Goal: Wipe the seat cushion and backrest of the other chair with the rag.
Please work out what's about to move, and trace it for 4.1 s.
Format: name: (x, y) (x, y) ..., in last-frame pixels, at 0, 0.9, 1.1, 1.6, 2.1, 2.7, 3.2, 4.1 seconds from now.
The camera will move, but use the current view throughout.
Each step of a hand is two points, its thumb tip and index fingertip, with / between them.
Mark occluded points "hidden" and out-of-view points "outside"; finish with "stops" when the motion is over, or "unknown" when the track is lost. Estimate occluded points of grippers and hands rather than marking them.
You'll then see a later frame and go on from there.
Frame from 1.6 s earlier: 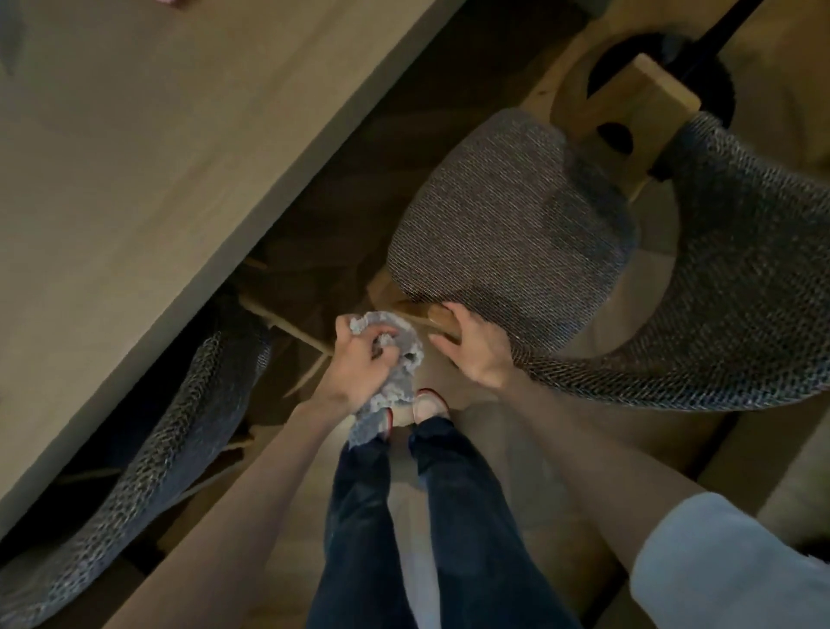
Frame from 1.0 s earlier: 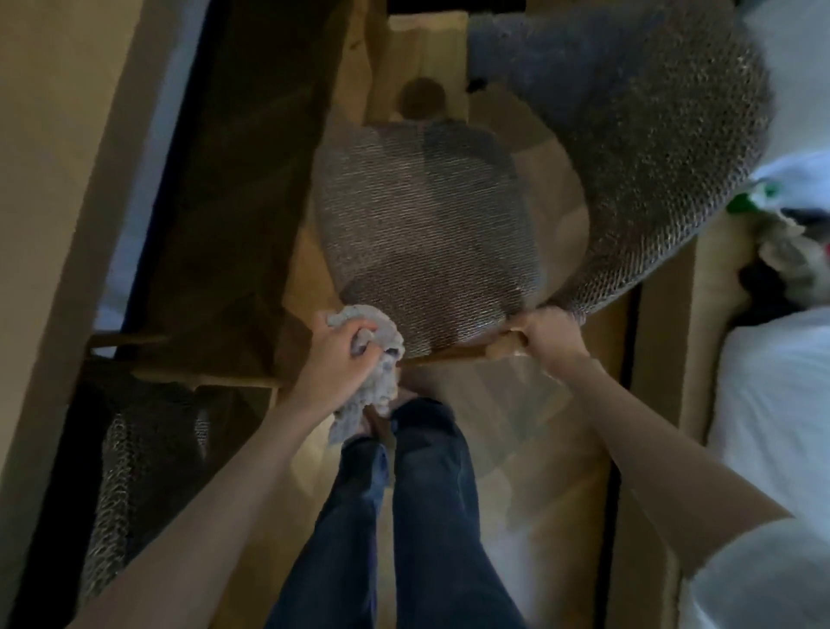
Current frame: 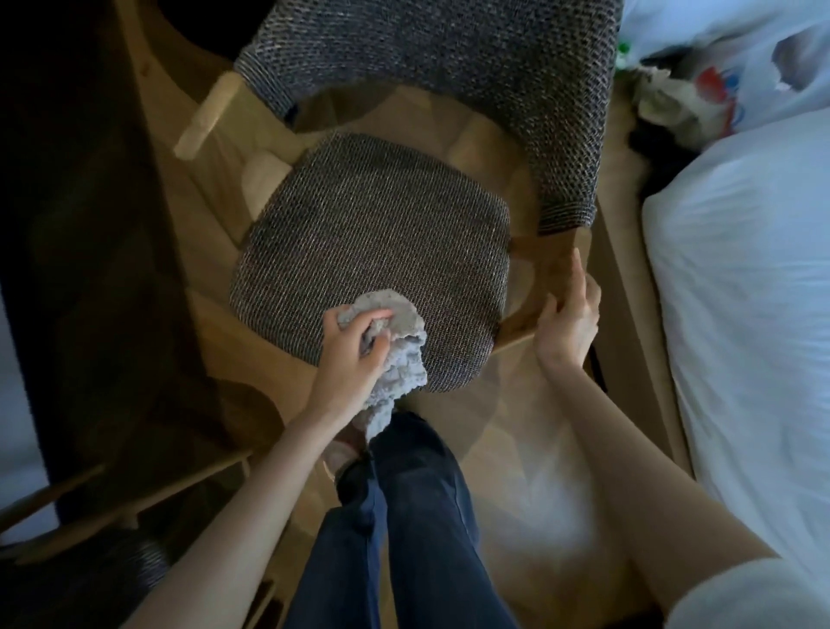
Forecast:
light gray rag: (394, 353) (360, 266) (361, 268) (351, 271) (348, 255) (353, 194) (368, 267) (350, 238)
wooden armchair with gray woven upholstery: (389, 240) (390, 292) stops
left hand: (387, 330)/(391, 312) (334, 244)/(333, 227) (335, 235)/(335, 225) (315, 233)/(317, 222) (324, 244)/(312, 222) (305, 157)/(300, 144) (348, 258)/(347, 249) (310, 218)/(311, 196)
right hand: (558, 300)/(578, 250) (369, 229)/(369, 222) (369, 228)/(364, 229) (347, 235)/(336, 244) (340, 215)/(332, 202) (391, 169)/(377, 178) (408, 257)/(402, 259) (349, 239)/(347, 214)

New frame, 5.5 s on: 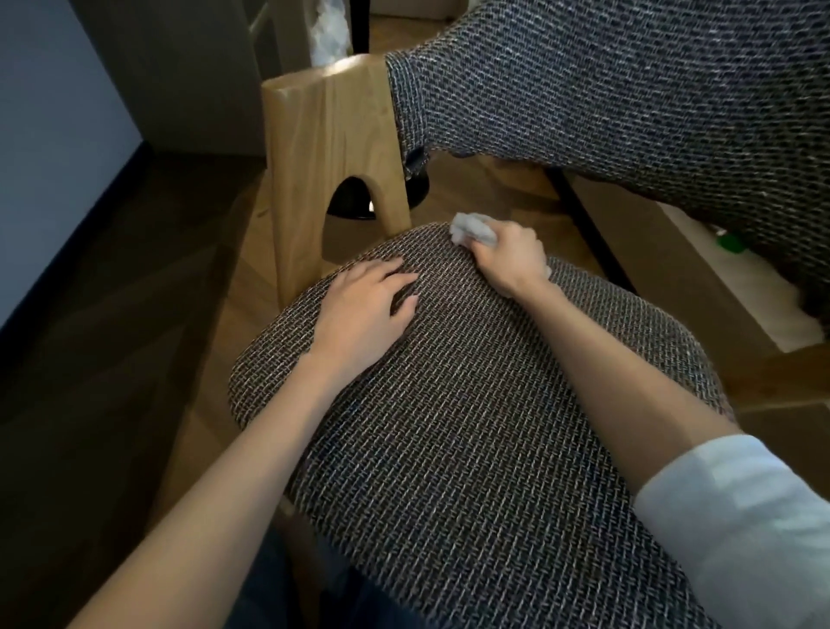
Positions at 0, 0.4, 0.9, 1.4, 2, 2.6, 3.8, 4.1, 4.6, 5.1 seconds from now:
light gray rag: (476, 232) (369, 267) (449, 238) (424, 258) (455, 226) (279, 357) (357, 446) (543, 284) (459, 424) (521, 405)
left hand: (414, 290)/(413, 264) (305, 322)/(309, 305) (261, 332)/(269, 317) (261, 335)/(266, 318) (260, 331)/(266, 317) (227, 343)/(257, 331) (303, 358)/(323, 325) (389, 370)/(400, 340) (418, 372)/(430, 342) (434, 369)/(446, 340)
right hand: (473, 233)/(470, 219) (357, 278)/(356, 267) (437, 249)/(455, 231) (419, 252)/(426, 239) (456, 215)/(465, 207) (274, 363)/(268, 337) (355, 446)/(344, 430) (541, 285)/(547, 270) (456, 427)/(444, 390) (515, 404)/(503, 381)

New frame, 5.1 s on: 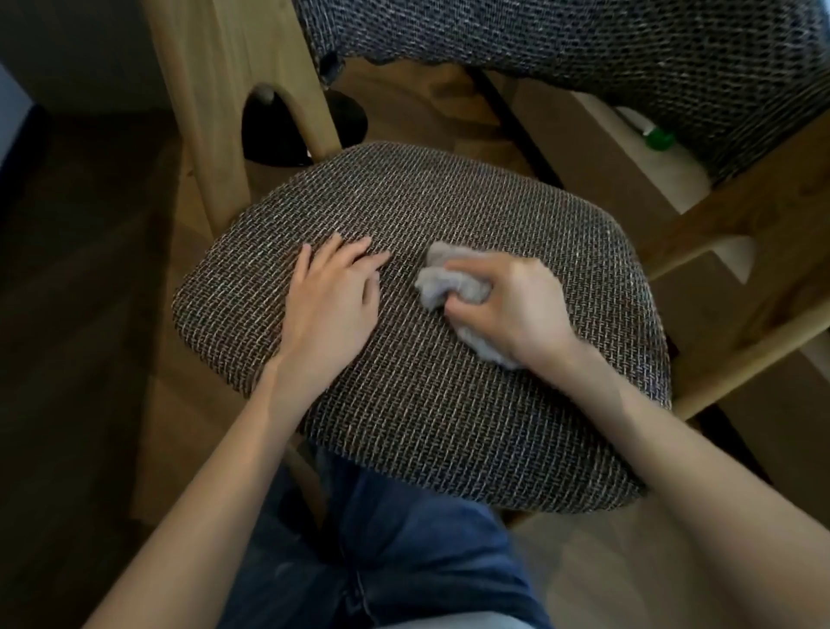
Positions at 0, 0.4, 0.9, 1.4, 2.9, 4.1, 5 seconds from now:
light gray rag: (456, 288) (493, 168) (486, 168) (543, 203) (594, 238) (433, 406) (579, 258)
left hand: (374, 270)/(383, 243) (418, 256)/(421, 227) (413, 249)/(418, 226) (421, 253)/(419, 224) (420, 274)/(423, 240) (413, 289)/(418, 255) (415, 294)/(419, 260)
right hand: (451, 288)/(438, 269) (489, 160)/(490, 147) (478, 160)/(483, 146) (538, 191)/(538, 177) (594, 230)/(592, 219) (416, 420)/(416, 376) (590, 251)/(593, 229)

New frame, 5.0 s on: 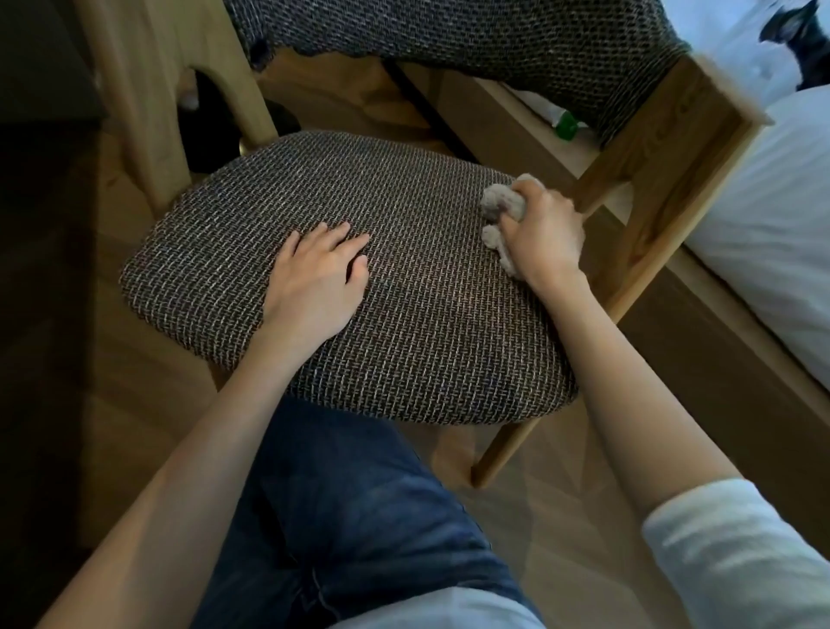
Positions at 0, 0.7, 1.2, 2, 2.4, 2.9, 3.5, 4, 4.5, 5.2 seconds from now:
light gray rag: (503, 214) (232, 311) (155, 304) (514, 348) (320, 251) (319, 208) (365, 127) outside outside outside
left hand: (363, 253)/(363, 225) (160, 297)/(145, 260) (39, 328)/(36, 285) (307, 272)/(314, 247) (256, 233)/(259, 209) (249, 227)/(251, 220) (233, 85)/(225, 78) outside outside outside
right hand: (511, 206)/(512, 188) (224, 328)/(207, 303) (150, 325)/(119, 299) (502, 365)/(494, 338) (300, 258)/(294, 234) (309, 211)/(304, 188) (353, 105)/(359, 96) outside outside outside

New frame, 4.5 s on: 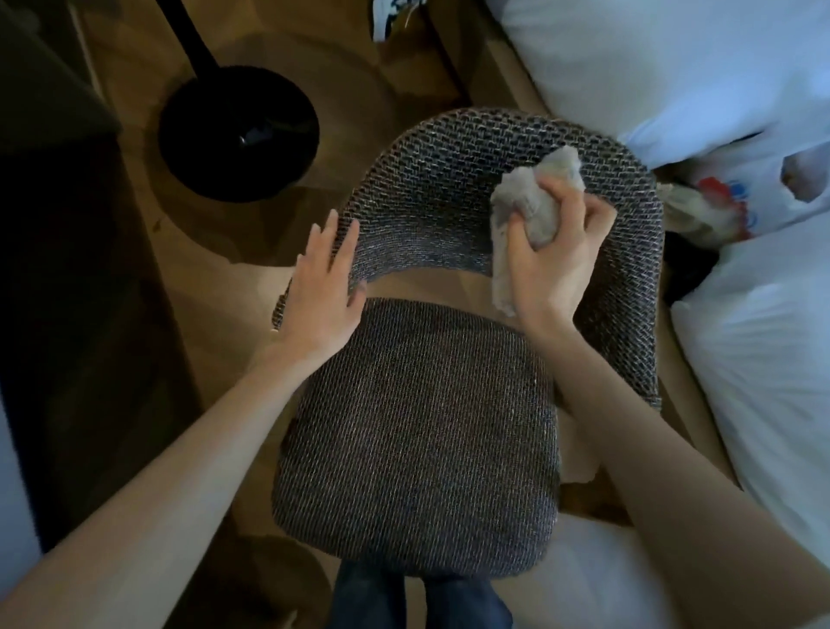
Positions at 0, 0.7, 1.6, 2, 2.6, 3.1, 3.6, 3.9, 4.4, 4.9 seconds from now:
light gray rag: (527, 218) (486, 251) (454, 202) (435, 237) (399, 268) (379, 287) (354, 295) (342, 293) (422, 279) (474, 247)
left hand: (364, 281)/(351, 216) (356, 280)/(353, 213) (355, 280)/(354, 214) (355, 269)/(351, 210) (346, 256)/(343, 205) (328, 249)/(331, 210) (325, 244)/(326, 217) (324, 244)/(325, 217) (342, 255)/(327, 215) (425, 209)/(405, 151)
right hand: (515, 214)/(541, 186) (487, 256)/(505, 236) (468, 208)/(471, 191) (442, 239)/(451, 225) (399, 268)/(410, 247) (391, 280)/(395, 266) (358, 291)/(366, 290) (334, 295)/(345, 294) (434, 268)/(453, 263) (473, 263)/(480, 241)

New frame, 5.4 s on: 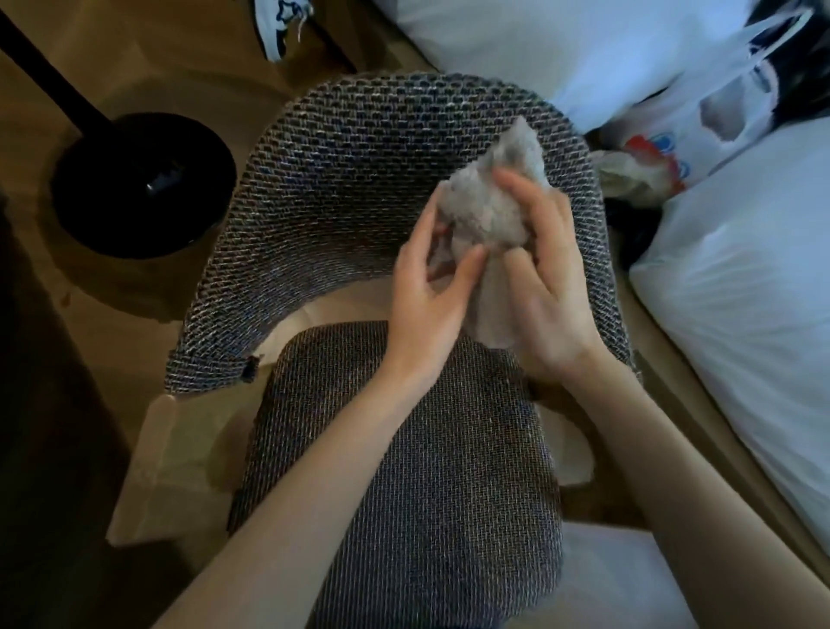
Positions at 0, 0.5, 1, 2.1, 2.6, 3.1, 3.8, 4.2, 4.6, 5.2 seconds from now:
light gray rag: (488, 220) (528, 175) (498, 259) (577, 229) (539, 307) (579, 326) (594, 386) (568, 403) (601, 464) (602, 461)
left hand: (481, 250)/(441, 188) (521, 193)/(516, 138) (477, 277)/(457, 242) (573, 210)/(542, 197) (542, 298)/(517, 283) (588, 320)/(564, 292) (611, 370)/(578, 350) (572, 393)/(559, 391) (605, 460)/(587, 434) (607, 442)/(584, 420)
right hand: (505, 243)/(500, 173) (573, 189)/(555, 132) (571, 205)/(585, 148) (609, 270)/(595, 241) (621, 267)/(589, 257) (614, 267)/(576, 260) (622, 267)/(583, 264) (619, 266)/(585, 268) (629, 340)/(622, 305) (655, 396)/(643, 361)

